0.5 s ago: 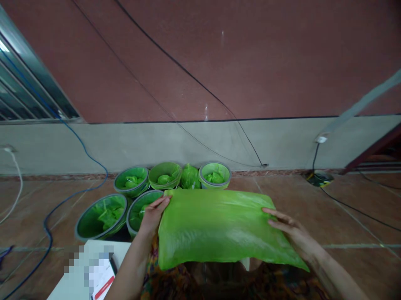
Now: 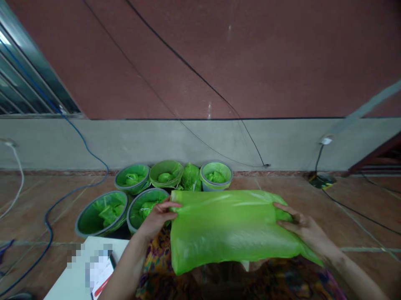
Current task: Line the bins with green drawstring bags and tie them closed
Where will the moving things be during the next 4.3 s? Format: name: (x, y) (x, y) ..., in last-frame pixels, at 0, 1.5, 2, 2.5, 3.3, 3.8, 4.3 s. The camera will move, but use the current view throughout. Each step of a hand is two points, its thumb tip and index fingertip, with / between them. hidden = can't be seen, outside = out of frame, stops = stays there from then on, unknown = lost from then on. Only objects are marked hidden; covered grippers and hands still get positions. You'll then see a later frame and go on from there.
green drawstring bag: (229, 227) (198, 211) (208, 220) (211, 220) (218, 229) (219, 225) (215, 227)
left hand: (178, 215)/(180, 207) (169, 202)/(168, 201) (203, 206)/(201, 210) (198, 208)/(202, 208) (188, 206)/(190, 206) (194, 208)/(195, 206) (187, 208)/(191, 206)
right hand: (277, 221)/(273, 205) (228, 214)/(222, 211) (213, 210)/(211, 211) unknown

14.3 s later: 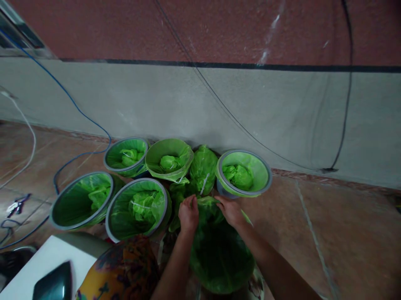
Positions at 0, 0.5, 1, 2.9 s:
left hand: (195, 200)/(196, 197) (196, 216)/(195, 211) (198, 198)/(197, 194) (199, 211)/(187, 199)
right hand: (218, 203)/(213, 199) (225, 206)/(222, 200) (252, 217)/(254, 213) (237, 211)/(238, 204)

